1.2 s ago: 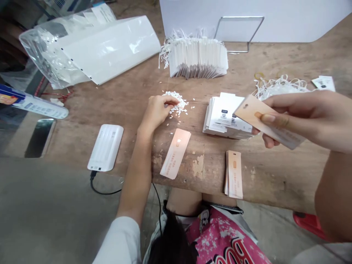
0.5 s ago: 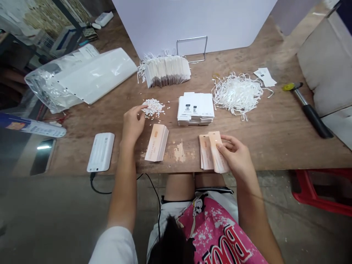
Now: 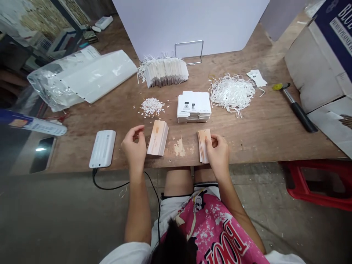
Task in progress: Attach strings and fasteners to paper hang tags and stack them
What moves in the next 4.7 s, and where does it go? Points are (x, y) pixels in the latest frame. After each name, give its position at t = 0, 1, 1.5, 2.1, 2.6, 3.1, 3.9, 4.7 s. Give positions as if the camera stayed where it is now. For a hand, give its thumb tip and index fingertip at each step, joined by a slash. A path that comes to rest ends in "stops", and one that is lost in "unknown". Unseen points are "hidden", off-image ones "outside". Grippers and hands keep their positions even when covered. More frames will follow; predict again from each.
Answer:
small bunch of peach hang tags: (157, 137) (158, 134) (153, 129) (153, 132) (163, 129) (165, 130) (161, 117) (156, 96)
left hand: (141, 133)/(145, 126) (161, 134)/(155, 124) (159, 128)/(150, 116) (159, 135)/(152, 120) (170, 133)/(159, 121) (173, 135)/(160, 115) (149, 115)/(150, 105) (151, 99)/(150, 95)
right hand: (208, 139)/(208, 137) (214, 138)/(215, 134) (166, 137)/(163, 132) (155, 147)/(153, 130) (166, 145)/(159, 133) (172, 145)/(166, 134) (174, 118)/(173, 124) (157, 100)/(162, 99)

